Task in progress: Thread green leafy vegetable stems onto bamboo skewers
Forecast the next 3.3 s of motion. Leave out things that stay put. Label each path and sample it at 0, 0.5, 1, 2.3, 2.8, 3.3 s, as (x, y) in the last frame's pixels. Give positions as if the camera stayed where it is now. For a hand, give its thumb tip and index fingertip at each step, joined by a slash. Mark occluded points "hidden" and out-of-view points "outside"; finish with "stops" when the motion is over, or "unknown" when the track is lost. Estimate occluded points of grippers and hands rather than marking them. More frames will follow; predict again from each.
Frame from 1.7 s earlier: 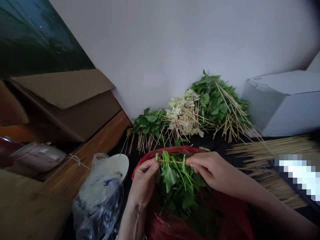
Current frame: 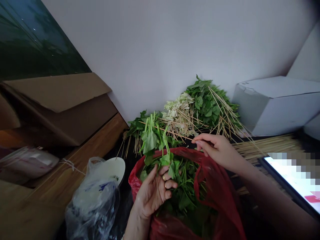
bamboo skewer full of leafy greens: (158, 133) (157, 133) (149, 141) (139, 154) (139, 155) (145, 145)
left hand: (159, 164)/(169, 168) (171, 170)/(172, 166) (170, 169)/(169, 169) unknown
right hand: (198, 141)/(192, 145) (196, 142)/(192, 146) (194, 147)/(189, 151) (186, 160)/(183, 165) (185, 160)/(182, 166) (189, 154)/(185, 158)

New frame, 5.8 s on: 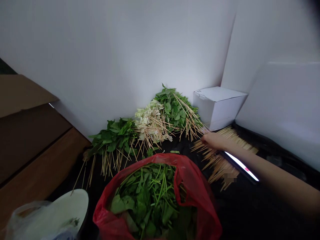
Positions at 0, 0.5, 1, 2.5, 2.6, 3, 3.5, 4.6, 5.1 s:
bamboo skewer: hidden hidden (189, 139) (156, 171) (157, 172) (159, 173) (158, 177) (162, 156) (163, 155)
bare green stem: hidden hidden hidden hidden (144, 182) (147, 183) (152, 187) (160, 163) (160, 162)
right hand: (201, 145)/(202, 143) (202, 154)/(204, 153) (188, 142)/(187, 142) (166, 172)/(157, 176) (165, 173)/(158, 177) (165, 176)/(157, 180) (164, 174)/(160, 181) (171, 156)/(165, 159) (171, 156)/(165, 158)

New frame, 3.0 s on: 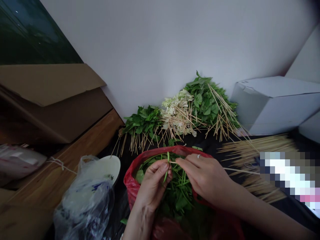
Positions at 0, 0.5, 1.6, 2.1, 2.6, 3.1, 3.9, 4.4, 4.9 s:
bamboo skewer: (180, 163) (179, 166) (186, 147) (187, 147) (187, 147) (188, 146) (186, 148) (185, 150) (184, 150)
bare green stem: (167, 167) (172, 172) (183, 154) (183, 153) (183, 153) (183, 153) (183, 154) stops
thin stem with small leaf: hidden hidden hidden hidden hidden (159, 174) (157, 177) (150, 193) hidden
left hand: (170, 163)/(171, 164) (173, 167)/(171, 165) (162, 173)/(162, 170) (164, 179)/(171, 168) (175, 196)/(180, 190) (158, 174)/(156, 171) (157, 175)/(154, 174) (150, 191)/(151, 186) (155, 183)/(158, 181)
right hand: (187, 168)/(177, 168) (185, 165)/(179, 170) (196, 150)/(188, 151) (196, 149)/(189, 151) (195, 149)/(188, 151) (196, 149)/(189, 151) (195, 150)/(187, 151) (193, 152)/(186, 152) (193, 152)/(185, 152)

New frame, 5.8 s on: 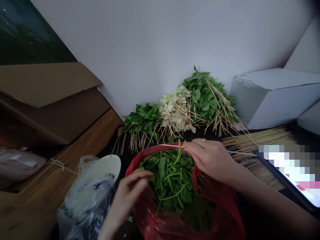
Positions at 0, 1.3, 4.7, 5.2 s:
bamboo skewer: (182, 147) (179, 166) (178, 162) (178, 163)
bare green stem: (179, 153) (177, 170) stops
green stem with broad leaf: hidden (164, 193) hidden (156, 183)
left hand: (148, 181)/(147, 178) (167, 173)/(173, 176) unknown
right hand: (191, 149)/(183, 149) (179, 167)/(182, 176) (186, 163)/(180, 169) (185, 165)/(183, 174)

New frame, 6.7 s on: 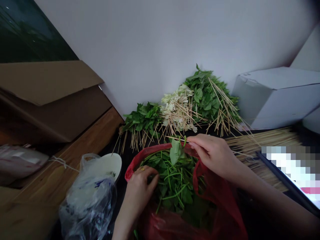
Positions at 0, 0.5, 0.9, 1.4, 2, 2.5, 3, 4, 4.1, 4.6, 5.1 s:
bamboo skewer: (186, 140) (181, 155) (179, 159) (178, 161) (176, 164) (183, 147) (184, 147) (177, 160) stops
bare green stem: (185, 142) (180, 158) (178, 162) (177, 162) (174, 165) (182, 149) (183, 148) (176, 161) stops
green stem with broad leaf: (175, 151) (170, 169) (170, 174) (169, 175) (169, 182) (175, 162) (175, 161) (172, 175) stops
short green stem: hidden (156, 161) (151, 163) (153, 160) (166, 163) hidden hidden hidden hidden hidden hidden
green stem with broad leaf: hidden hidden hidden hidden hidden hidden (150, 170) (161, 173) (161, 173) (160, 175) (161, 176)
left hand: (157, 176)/(159, 177) (153, 163)/(150, 165) (156, 164)/(152, 158) (155, 164)/(156, 162) (164, 168)/(164, 166) unknown
right hand: (193, 143)/(186, 145) (186, 155)/(180, 159) (186, 159)/(178, 164) (184, 160)/(177, 166) (181, 163)/(176, 170) (190, 150)/(182, 152) (191, 149)/(183, 152) (185, 161)/(176, 165) stops

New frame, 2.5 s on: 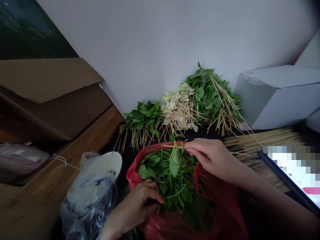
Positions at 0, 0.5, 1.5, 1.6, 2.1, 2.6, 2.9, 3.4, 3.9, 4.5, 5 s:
bamboo skewer: (183, 147) (185, 146) (177, 159) (177, 159) (178, 159) (178, 158) (176, 160) (191, 127) (192, 129) (183, 141) (180, 144)
bare green stem: (182, 149) (183, 147) (176, 161) (176, 161) (177, 160) (176, 160) (175, 161) hidden hidden hidden hidden
green stem with broad leaf: (175, 161) (176, 160) (172, 174) (172, 174) (172, 173) (172, 174) (171, 176) (183, 137) (183, 139) (180, 155) (176, 156)
green stem with broad leaf: hidden (150, 169) (161, 172) (161, 172) (161, 174) (161, 175) (162, 177) (172, 136) (173, 138) (162, 152) (164, 157)
right hand: (191, 149)/(183, 151) (191, 148)/(183, 151) (186, 160)/(177, 164) (186, 160)/(177, 164) (186, 159)/(177, 164) (187, 159)/(177, 165) (183, 161)/(178, 168) (201, 132)/(192, 131) (202, 133)/(192, 130) (194, 140)/(186, 143) (191, 145)/(182, 144)

